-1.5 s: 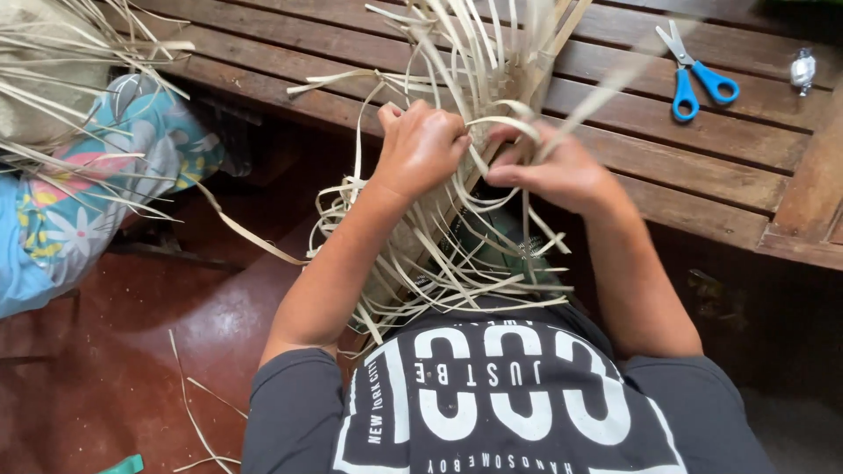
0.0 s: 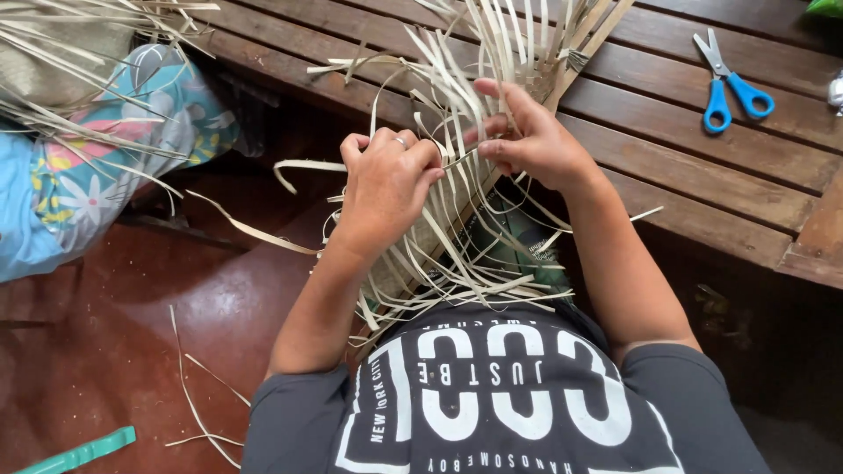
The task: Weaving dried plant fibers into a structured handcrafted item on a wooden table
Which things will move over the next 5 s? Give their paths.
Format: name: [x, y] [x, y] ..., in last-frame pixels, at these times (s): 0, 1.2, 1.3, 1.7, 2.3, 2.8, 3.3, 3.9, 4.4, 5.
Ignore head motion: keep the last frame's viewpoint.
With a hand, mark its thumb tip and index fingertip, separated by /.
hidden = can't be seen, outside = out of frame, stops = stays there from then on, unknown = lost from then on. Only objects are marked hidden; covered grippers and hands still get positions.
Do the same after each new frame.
woven dried fiber piece with loose strips: [450, 195] [459, 184] [458, 184] [458, 184] [462, 187] [464, 185] [465, 185] [465, 184] [460, 189] [465, 184]
left hand: [441, 169]/[433, 169] [493, 212]/[510, 173] [493, 217]/[509, 180] [492, 206]/[503, 165] [473, 136]/[484, 135] [481, 145]/[471, 153] [466, 142]/[465, 150] [462, 137]/[468, 150] [475, 150]/[461, 154] [481, 144]/[470, 147]
right hand: [476, 149]/[476, 86] [489, 121]/[484, 121] [489, 119]/[482, 128] [477, 125]/[492, 131] [461, 116]/[455, 109] [486, 123]/[472, 98] [485, 141]/[475, 127] [489, 172]/[493, 161] [483, 179]/[481, 169] [497, 143]/[494, 136]

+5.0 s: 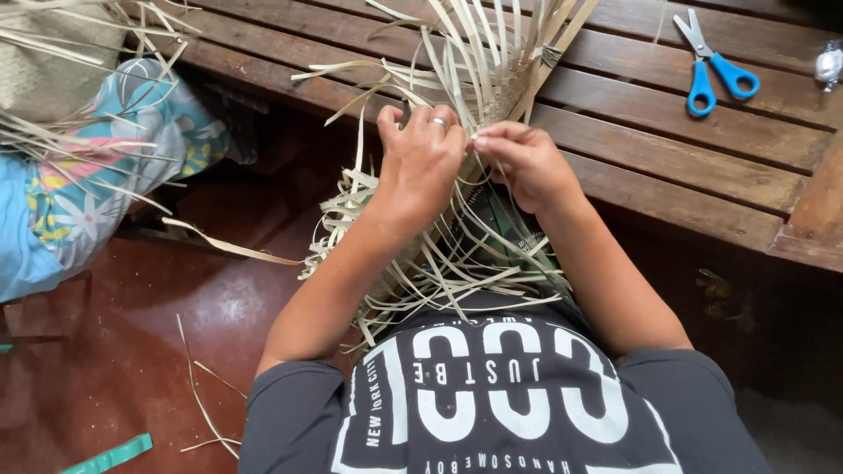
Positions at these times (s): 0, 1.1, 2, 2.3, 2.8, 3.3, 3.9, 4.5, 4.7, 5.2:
woven dried fiber piece with loose strips: [448, 184] [454, 182] [451, 178] [447, 178] [444, 180] [441, 176] [432, 189] [429, 192] [426, 197] [423, 200]
left hand: [463, 144]/[451, 148] [467, 144]/[464, 149] [485, 133]/[478, 135] [467, 134]/[461, 150] [465, 131]/[461, 148] [420, 35]/[418, 57] [407, 142]/[401, 146] [420, 167]/[411, 172] [417, 166]/[411, 171] [421, 168]/[411, 184]
right hand: [477, 142]/[475, 135] [489, 148]/[503, 143] [479, 118]/[490, 108] [487, 111]/[496, 112] [611, 84]/[708, 43] [485, 187]/[494, 212] [491, 118]/[481, 121] [470, 138]/[464, 134] [434, 158]/[433, 156] [440, 195]/[446, 195]

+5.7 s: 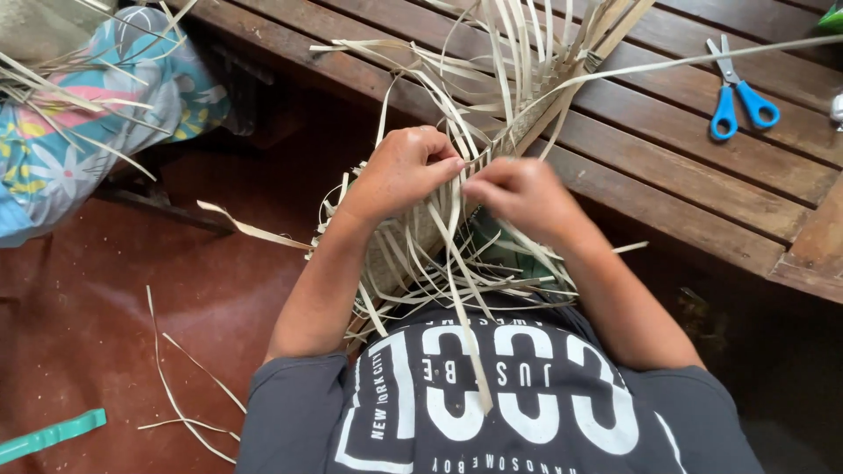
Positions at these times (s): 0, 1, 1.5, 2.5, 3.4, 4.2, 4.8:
blue-handled scissors: [735, 90] [735, 90] [735, 90] [747, 91] [136, 12] hidden hidden
left hand: [457, 166]/[454, 172] [459, 165]/[463, 166] [465, 159]/[459, 160] [492, 184]/[475, 116] [186, 47]/[180, 26] [102, 31]/[110, 21] [469, 160]/[455, 163]
right hand: [467, 182]/[476, 188] [487, 152]/[497, 154] [481, 180]/[490, 185] [740, 102]/[764, 100] [535, 169]/[535, 138] [556, 187]/[540, 180] [547, 132]/[534, 126]

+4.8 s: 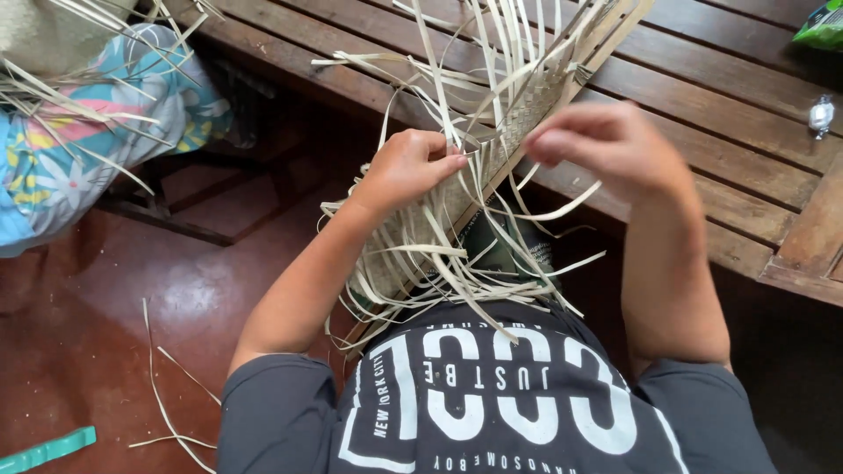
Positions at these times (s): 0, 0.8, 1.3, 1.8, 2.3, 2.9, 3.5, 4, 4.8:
woven dried fiber piece with loose strips: [461, 187] [460, 191] [457, 189] [456, 190] [457, 182] [456, 187] [454, 185] [453, 187] [444, 188]
left hand: [467, 163]/[454, 167] [474, 164]/[465, 170] [474, 160]/[468, 165] [470, 161]/[461, 163] [475, 135]/[461, 154] [465, 97]/[422, 107] [397, 53]/[395, 29] [477, 161]/[443, 165] [382, 63]/[345, 31]
right hand: [541, 134]/[529, 129] [475, 191]/[481, 192] [473, 185]/[478, 190] [523, 108]/[519, 120] [469, 209]/[451, 205] [466, 129]/[468, 140] [475, 133]/[475, 138] [474, 137]/[483, 156] [461, 144]/[460, 146]

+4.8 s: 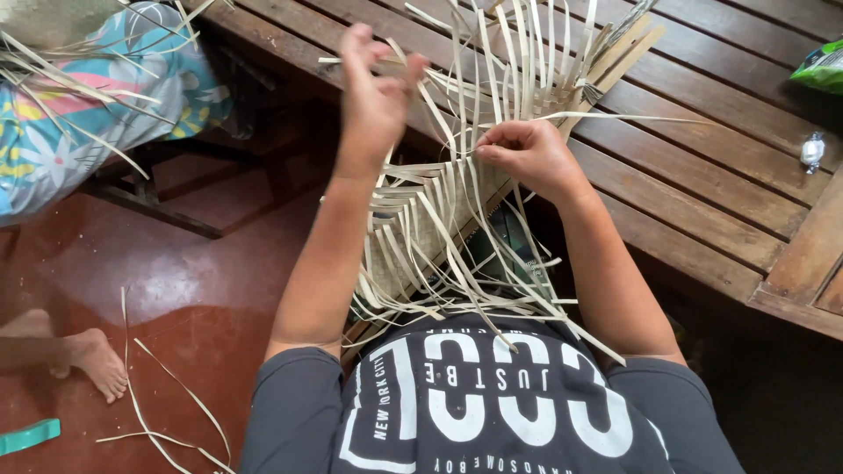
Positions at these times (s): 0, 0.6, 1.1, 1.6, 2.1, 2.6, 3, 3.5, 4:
left hand: [413, 66]/[374, 30] [457, 145]/[434, 187] [455, 157]/[450, 159] [455, 164]/[454, 173] [464, 179]/[470, 175] [472, 178]/[472, 180] [467, 177]/[474, 172] [476, 174]/[466, 175] [473, 171]/[480, 171]
right hand: [477, 152]/[476, 154] [472, 151]/[472, 143] [498, 148]/[485, 113] [490, 142]/[487, 117] [463, 163]/[472, 156] [476, 195]/[480, 196] [470, 199]/[476, 209] [472, 202]/[476, 205] [538, 119]/[548, 104]

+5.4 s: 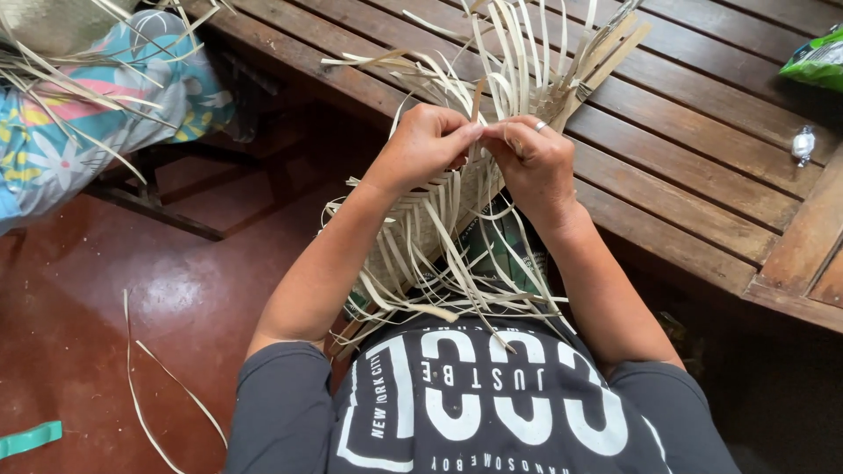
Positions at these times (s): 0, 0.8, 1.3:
left hand: [478, 132]/[475, 155] [474, 115]/[470, 136] [474, 168]/[468, 168]
right hand: [484, 134]/[486, 135] [483, 173]/[485, 170] [504, 150]/[508, 159]

